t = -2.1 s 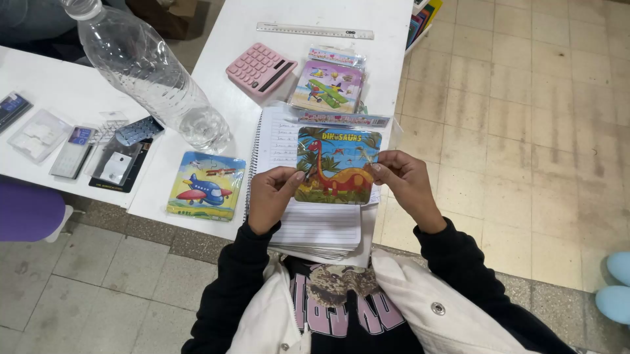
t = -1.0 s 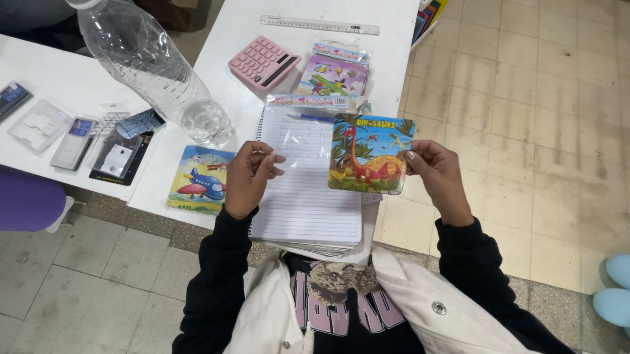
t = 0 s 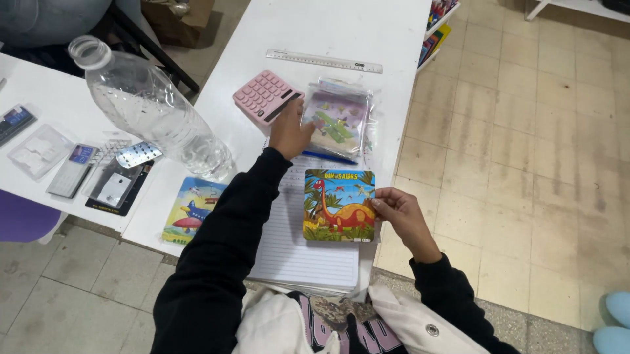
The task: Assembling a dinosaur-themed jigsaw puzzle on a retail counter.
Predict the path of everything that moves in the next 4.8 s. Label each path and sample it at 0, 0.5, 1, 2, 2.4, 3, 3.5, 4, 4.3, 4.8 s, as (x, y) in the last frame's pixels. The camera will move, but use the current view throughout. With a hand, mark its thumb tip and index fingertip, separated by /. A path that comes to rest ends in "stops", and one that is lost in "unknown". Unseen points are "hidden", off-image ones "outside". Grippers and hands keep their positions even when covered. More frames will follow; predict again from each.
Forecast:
dinosaur puzzle board: (339, 206) (328, 197) (319, 230) (303, 191) (308, 205) (306, 208) (308, 210) (284, 194) (297, 200) (297, 202)
blue jigsaw piece with yellow lettering: hidden hidden hidden hidden hidden hidden hidden (293, 164) (308, 171) (307, 173)
left hand: (313, 124)/(300, 100) (294, 206)/(299, 180) (281, 240)/(288, 228) (267, 207)/(269, 201) (284, 223)/(288, 203) (292, 230)/(302, 214) (298, 237)/(302, 214) (272, 218)/(277, 202) (282, 221)/(288, 200) (282, 221)/(289, 204)
right hand: (376, 201)/(372, 197) (365, 206)/(365, 200) (351, 237)/(339, 226) (339, 212)/(339, 189) (319, 231)/(331, 188) (325, 225)/(334, 186) (320, 217)/(335, 184) (311, 240)/(306, 207) (318, 218)/(321, 188) (323, 214)/(322, 189)

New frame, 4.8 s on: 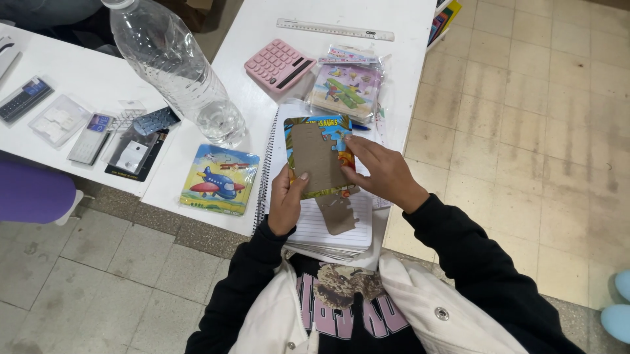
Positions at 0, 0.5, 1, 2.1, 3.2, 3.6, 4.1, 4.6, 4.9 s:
dinosaur puzzle board: (320, 155) (316, 153) (318, 157) (323, 167) (324, 165) (306, 154) (320, 166) stops
blue jigsaw piece with yellow lettering: (330, 126) (323, 124) hidden hidden (334, 140) (322, 172) (320, 177) (318, 181) (331, 187)
left hand: (304, 175)/(311, 160) (302, 173)/(307, 159) (304, 181)/(312, 159) (307, 185)/(313, 161) (305, 172)/(312, 166) (288, 168)/(293, 161) (319, 175)/(307, 148) (313, 193)/(314, 189) (322, 199)/(327, 195)
right hand: (346, 166)/(347, 138) (348, 162)/(343, 154) (341, 158)/(347, 129) (341, 155)/(340, 128) (346, 151)/(342, 146) (336, 179)/(329, 172) (342, 180)/(343, 157) (339, 220)/(328, 205) (341, 189)/(337, 171)

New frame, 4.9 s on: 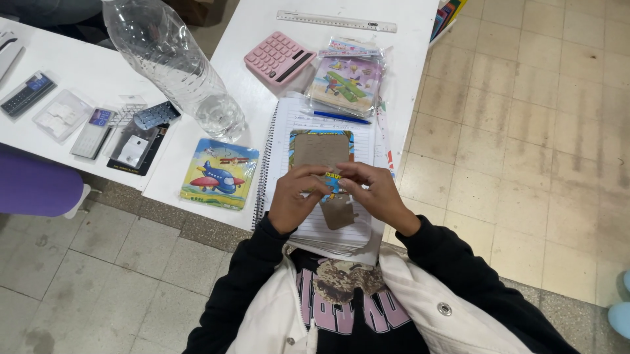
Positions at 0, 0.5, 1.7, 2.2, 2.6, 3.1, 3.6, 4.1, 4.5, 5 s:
blue jigsaw piece with yellow lettering: (332, 181) (322, 176) hidden hidden hidden hidden (327, 174) (327, 174) (325, 138) (328, 137)
sky-blue corner jigsaw piece: hidden (360, 193) (345, 141) stops
left hand: (323, 193)/(328, 190) (317, 172)/(313, 160) (338, 140)/(337, 130) (336, 140)/(335, 135) (335, 145)/(337, 136) (337, 142)/(337, 134) (333, 144)/(336, 133) (322, 183)/(316, 166) (318, 135)/(316, 131) (320, 130)/(317, 128)
right hand: (342, 184)/(339, 166) (354, 207)/(362, 187) (344, 158)/(348, 135) (344, 154)/(348, 140) (345, 150)/(345, 138) (345, 150)/(345, 142) (348, 149)/(348, 142) (348, 150)/(350, 139) (347, 152)/(350, 142) (348, 153)/(342, 140)

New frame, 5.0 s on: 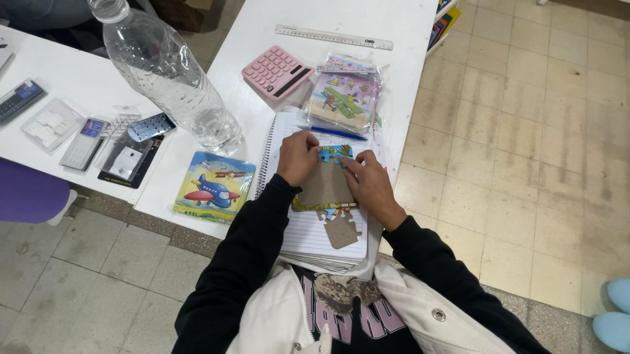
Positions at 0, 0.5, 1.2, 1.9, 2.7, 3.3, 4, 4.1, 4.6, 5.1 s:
dinosaur puzzle board: (323, 178) (323, 178) (323, 173) (323, 170) (324, 169) (328, 182) (328, 164) (332, 160) (320, 175) (297, 164)
blue jigsaw piece with yellow lettering: (326, 154) (331, 155) (332, 149) hidden hidden (332, 160) (335, 144) (340, 141) (328, 154) (298, 138)
sky-blue corner jigsaw piece: (343, 155) (342, 154) hidden hidden hidden (346, 161) (349, 147) (353, 145) (342, 157) (315, 137)
left hand: (318, 148)/(314, 145) (322, 152)/(318, 150) (326, 161)/(325, 161) (332, 164)/(334, 156) (329, 167)/(332, 151) (305, 197)/(294, 164) (300, 176)/(286, 152) (301, 171)/(290, 147) (293, 181)/(278, 157) (264, 170)/(255, 148)
right hand: (346, 172)/(340, 159) (344, 171)/(340, 160) (344, 169)/(337, 153) (345, 169)/(338, 155) (345, 166)/(338, 153) (369, 183)/(368, 162) (365, 187)/(370, 162) (359, 194)/(366, 164) (349, 212)/(350, 186) (341, 240)/(335, 207)

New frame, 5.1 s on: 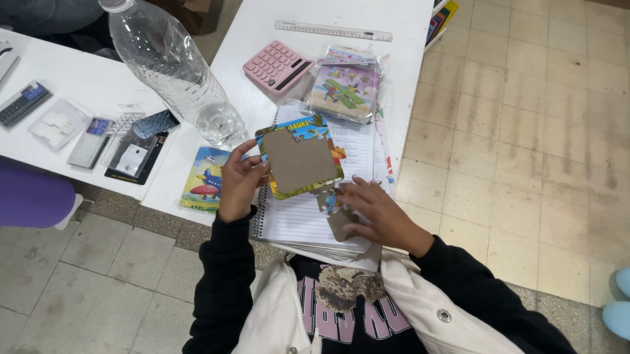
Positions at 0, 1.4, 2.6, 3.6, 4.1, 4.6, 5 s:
dinosaur puzzle board: (299, 156) (323, 212) stops
clump of jigsaw pieces: (339, 213) (328, 146) (328, 146) (328, 146) hidden hidden hidden
blue jigsaw piece with yellow lettering: (299, 131) (333, 189) stops
sky-blue corner jigsaw piece: (316, 129) hidden (345, 194) stops
left hand: (266, 163)/(257, 142) (322, 211)/(329, 196) (323, 197)/(326, 179) (317, 161)/(312, 144) (311, 154)/(312, 149) (318, 159)/(317, 154) (318, 159)/(319, 145)
right hand: (345, 231)/(339, 197) (344, 209)/(343, 196) (343, 165)/(338, 147) (355, 160)/(344, 153) (333, 169)/(332, 161) (342, 154)/(342, 150) (345, 148)/(337, 136)

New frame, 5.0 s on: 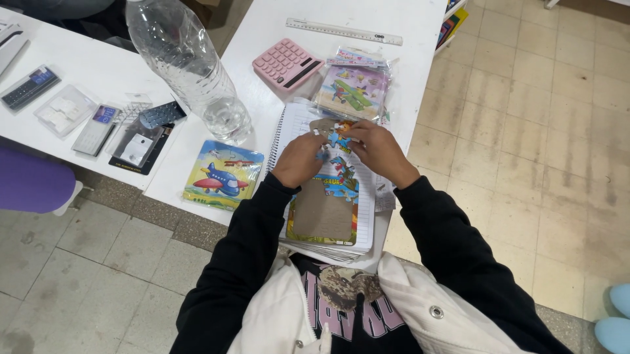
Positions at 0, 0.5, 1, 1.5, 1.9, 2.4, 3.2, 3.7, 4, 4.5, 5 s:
left hand: (322, 157)/(325, 143) (325, 147)/(321, 128) (308, 146)/(306, 133) (314, 153)/(308, 144) (302, 144)/(305, 141) (315, 158)/(308, 149) (317, 157)/(313, 142) (311, 151)/(305, 146) (307, 146)/(303, 140) (321, 164)/(332, 153) (323, 156)/(329, 150)
right hand: (350, 147)/(343, 134) (340, 143)/(335, 131) (333, 136)/(322, 121) (318, 141)/(322, 130) (325, 156)/(328, 147) (338, 143)/(339, 142) (337, 155)/(333, 138) (327, 154)/(327, 147) (342, 148)/(338, 142) (351, 159)/(361, 144) (350, 152)/(353, 135)

